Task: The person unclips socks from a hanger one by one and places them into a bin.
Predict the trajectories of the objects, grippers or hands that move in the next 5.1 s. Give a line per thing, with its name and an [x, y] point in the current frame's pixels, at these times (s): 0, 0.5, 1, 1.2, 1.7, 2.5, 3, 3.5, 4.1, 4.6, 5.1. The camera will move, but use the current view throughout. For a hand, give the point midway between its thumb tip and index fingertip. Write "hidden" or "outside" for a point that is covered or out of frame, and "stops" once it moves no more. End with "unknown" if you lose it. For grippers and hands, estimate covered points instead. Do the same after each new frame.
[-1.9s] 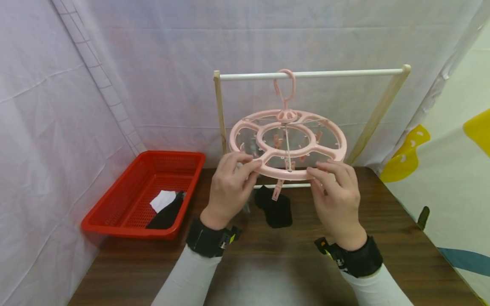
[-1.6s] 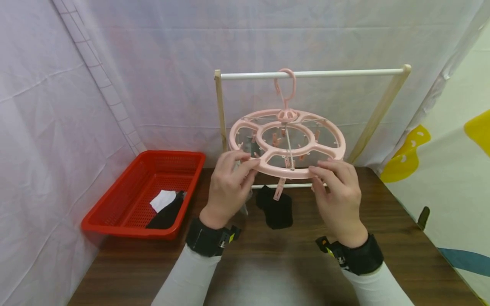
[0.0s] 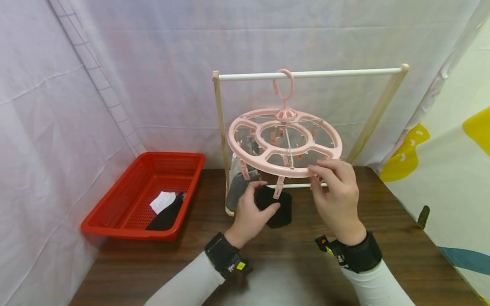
left hand: [271, 193] [279, 204] [279, 206] [278, 206] [276, 206] [276, 207] [277, 208] [279, 210] stops
right hand: [308, 171] [307, 171] [303, 176] [300, 178] [294, 185] [284, 200] [274, 191] stops

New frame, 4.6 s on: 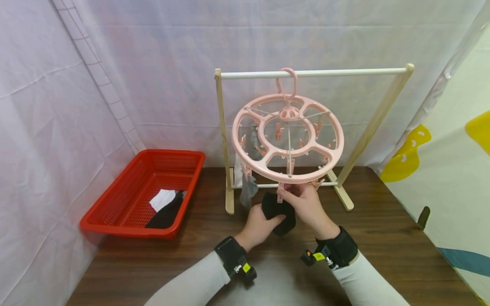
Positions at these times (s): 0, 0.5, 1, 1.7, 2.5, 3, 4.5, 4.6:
black sock: [279, 212] [280, 213] [280, 214] [267, 214] [239, 199] [187, 173] [169, 191] [169, 191]
left hand: [280, 210] [281, 212] [281, 212] [268, 210] [240, 197] [192, 171] [170, 179] [168, 178]

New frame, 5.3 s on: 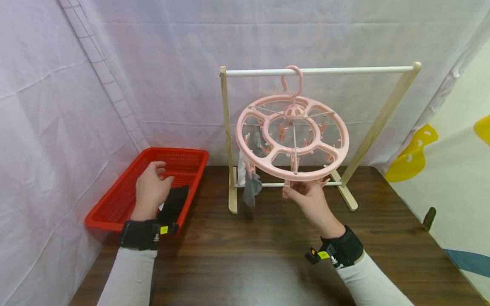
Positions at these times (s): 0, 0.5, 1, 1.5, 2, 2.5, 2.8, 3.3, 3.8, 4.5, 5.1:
left hand: [167, 169] [192, 171] [232, 172] [257, 164] [258, 159] [257, 160] [258, 161] [267, 164] [276, 168] [260, 158] [260, 158]
right hand: [283, 185] [284, 185] [289, 181] [291, 179] [291, 180] [295, 193] [297, 196] [312, 174] [314, 171] [322, 167] [326, 165]

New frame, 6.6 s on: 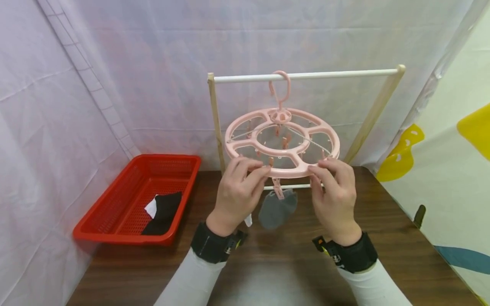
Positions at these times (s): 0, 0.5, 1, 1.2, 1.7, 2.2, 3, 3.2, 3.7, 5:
gray sock: [277, 209] [277, 209] [277, 209] [277, 209] [281, 206] [281, 208] [279, 211] [279, 212] [278, 215] [282, 218]
left hand: [267, 171] [262, 187] [265, 191] [270, 193] [275, 197] [278, 203] [278, 208] [279, 210] [280, 212] [283, 216]
right hand: [307, 170] [306, 170] [307, 171] [307, 171] [306, 171] [305, 171] [294, 191] [288, 198] [285, 196] [274, 190]

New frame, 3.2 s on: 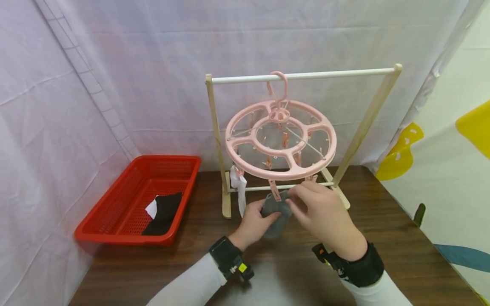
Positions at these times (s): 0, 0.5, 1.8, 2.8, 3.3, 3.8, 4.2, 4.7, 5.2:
gray sock: [277, 212] [276, 214] [280, 217] [279, 218] [281, 218] [274, 219] [262, 218] [239, 209] [211, 194]
left hand: [278, 209] [279, 211] [282, 215] [282, 215] [284, 215] [275, 217] [264, 217] [241, 207] [213, 190]
right hand: [286, 198] [283, 196] [273, 190] [273, 191] [276, 190] stops

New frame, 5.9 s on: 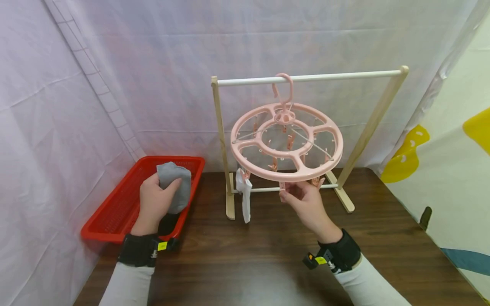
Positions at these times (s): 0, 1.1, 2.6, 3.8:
gray sock: [176, 184] [174, 208] stops
left hand: [178, 177] [171, 189] [220, 168] [249, 162]

